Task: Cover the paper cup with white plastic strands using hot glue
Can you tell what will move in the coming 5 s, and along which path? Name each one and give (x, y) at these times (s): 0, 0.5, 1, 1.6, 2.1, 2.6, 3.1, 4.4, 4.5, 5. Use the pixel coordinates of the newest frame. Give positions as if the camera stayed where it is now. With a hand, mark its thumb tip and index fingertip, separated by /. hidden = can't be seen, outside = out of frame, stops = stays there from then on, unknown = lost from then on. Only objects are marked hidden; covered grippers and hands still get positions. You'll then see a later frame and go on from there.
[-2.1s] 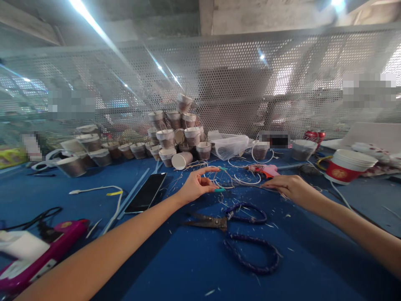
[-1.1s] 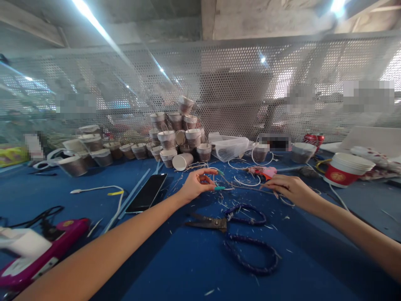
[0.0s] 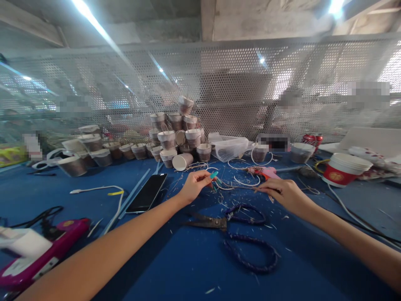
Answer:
left hand: (216, 177)/(214, 181) (210, 173)/(211, 175) (218, 183)/(216, 188) (216, 180)/(213, 187) (202, 169)/(201, 174) (214, 182)/(213, 174) (211, 180)/(210, 184) (204, 174)/(205, 174) (203, 174)/(205, 169) (206, 175)/(205, 181)
right hand: (262, 187)/(257, 192) (263, 186)/(258, 192) (262, 189)/(255, 197) (266, 188)/(260, 195) (285, 175)/(276, 180) (265, 185)/(259, 193) (259, 189)/(254, 197) (258, 190)/(252, 198) (257, 191)/(252, 200) (253, 192)/(251, 202)

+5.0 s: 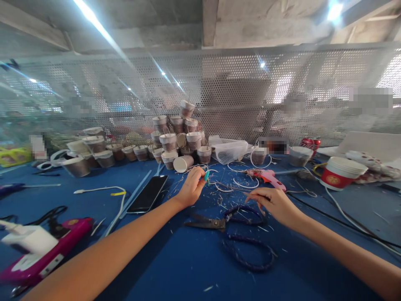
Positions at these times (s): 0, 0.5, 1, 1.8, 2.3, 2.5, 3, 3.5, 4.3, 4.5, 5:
pink hot glue gun: (266, 176) (266, 176) (266, 176) (266, 176) (266, 176) (258, 172) (267, 166) (268, 159) (257, 165) stops
long white plastic strand: hidden hidden hidden hidden (226, 181) (214, 186) (197, 227) (201, 226) (208, 226) stops
left hand: (206, 177)/(205, 183) (208, 179)/(205, 183) (205, 177)/(206, 181) (197, 169)/(196, 178) (218, 172)/(220, 173) (215, 174)/(215, 176) (219, 196)/(219, 203) (221, 197)/(221, 201) (222, 193)/(223, 196) stops
right hand: (250, 194)/(249, 204) (251, 195)/(250, 205) (249, 194)/(249, 204) (252, 191)/(251, 201) (229, 185)/(230, 198) (255, 167)/(268, 165) (258, 171)/(267, 177) (261, 167)/(270, 168) (254, 176)/(263, 173) (253, 177)/(263, 175) (253, 177)/(265, 176)

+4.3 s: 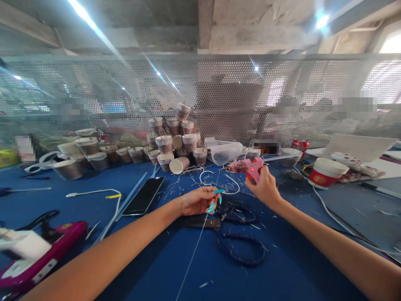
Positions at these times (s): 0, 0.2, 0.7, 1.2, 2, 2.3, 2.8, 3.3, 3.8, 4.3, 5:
pink hot glue gun: (250, 166) (248, 168) (248, 168) (248, 168) (247, 168) (248, 168) (248, 168) (247, 169) (248, 169) (252, 168) (264, 175)
long white plastic strand: (204, 226) (204, 226) (205, 226) (205, 226) (205, 225) (205, 225) (205, 225) (205, 224) (205, 224) (204, 225) (239, 198)
left hand: (217, 194)/(218, 197) (216, 195)/(218, 197) (217, 195)/(218, 198) (216, 195)/(218, 197) (217, 195)/(218, 197) (217, 194)/(218, 197) (217, 194)/(218, 198) (216, 194)/(218, 197) (216, 194)/(218, 197) (216, 192)/(216, 194) (213, 172)/(215, 173)
right hand: (248, 177)/(256, 174) (246, 178)/(256, 176) (246, 178)/(257, 177) (246, 178)/(256, 177) (247, 179)/(257, 177) (247, 179)/(257, 177) (247, 179)/(256, 177) (246, 180)/(256, 178) (247, 179)/(256, 178) (246, 175)/(257, 175) (221, 185)/(225, 192)

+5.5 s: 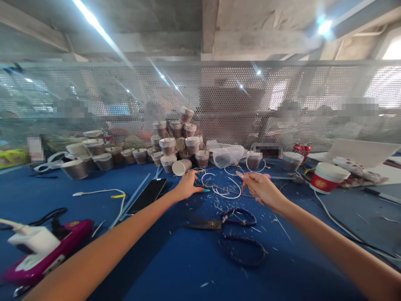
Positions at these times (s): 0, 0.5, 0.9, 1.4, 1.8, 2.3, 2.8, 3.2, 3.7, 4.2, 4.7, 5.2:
long white plastic strand: (258, 197) (263, 197) (263, 199) (260, 201) (245, 188) (243, 187) (244, 188) (245, 188) (249, 187) (251, 171) (234, 178) (235, 181)
left hand: (203, 190)/(200, 175) (199, 187)/(200, 176) (199, 178)/(199, 175) (199, 185)/(197, 186) (200, 174)/(197, 178) (213, 179)/(207, 180) (206, 174)/(202, 175) (202, 181)/(200, 180) (205, 180)/(202, 183) (215, 186)/(213, 182) (217, 194)/(217, 183) (218, 192)/(218, 179)
right hand: (239, 174)/(244, 187) (241, 173)/(246, 190) (240, 176)/(245, 192) (237, 180)/(243, 198) (235, 182)/(241, 197) (233, 182)/(237, 196) (235, 180)/(238, 194) (235, 179)/(239, 194) (238, 176)/(242, 191) (254, 173)/(252, 185) (256, 183)/(247, 182) (251, 189)/(243, 191)

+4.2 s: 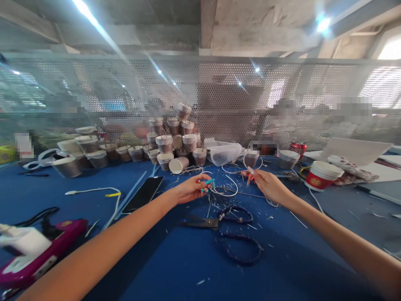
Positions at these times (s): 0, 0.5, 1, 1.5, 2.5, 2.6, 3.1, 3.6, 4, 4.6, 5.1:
long white plastic strand: (248, 170) (231, 177) (232, 179) stops
left hand: (212, 184)/(210, 180) (214, 192)/(214, 181) (215, 191)/(215, 177) (216, 191)/(216, 177) (217, 193)/(217, 177) (217, 193)/(217, 177) (216, 193)/(218, 178) (216, 193)/(218, 178) (216, 194)/(217, 178) (216, 196)/(218, 178) (214, 197)/(217, 177)
right hand: (251, 171)/(249, 183) (253, 181)/(244, 180) (248, 188)/(240, 189) (256, 186)/(244, 183) (253, 189)/(242, 191) stops

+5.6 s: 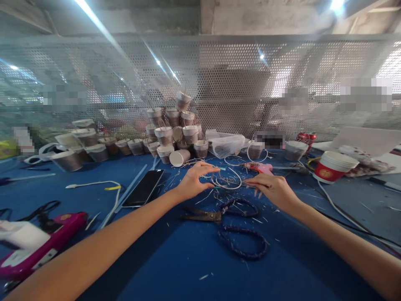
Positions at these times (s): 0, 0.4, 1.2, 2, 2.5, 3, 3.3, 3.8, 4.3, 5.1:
long white plastic strand: (236, 173) (237, 174) (246, 173) (239, 193) stops
left hand: (215, 186)/(220, 171) (221, 187)/(222, 155) (240, 224)/(255, 206) (218, 167)/(209, 158) (218, 168)/(216, 169) (216, 168)/(216, 168) (217, 168)/(216, 167) (216, 167)/(213, 166) stops
right hand: (255, 182)/(244, 184) (251, 182)/(243, 184) (253, 174)/(247, 174) (247, 178)/(244, 177) (245, 182)/(246, 184) (249, 179)/(246, 182) (250, 178)/(246, 182) (251, 178)/(247, 181) (251, 178)/(245, 183) (245, 183)/(252, 184)

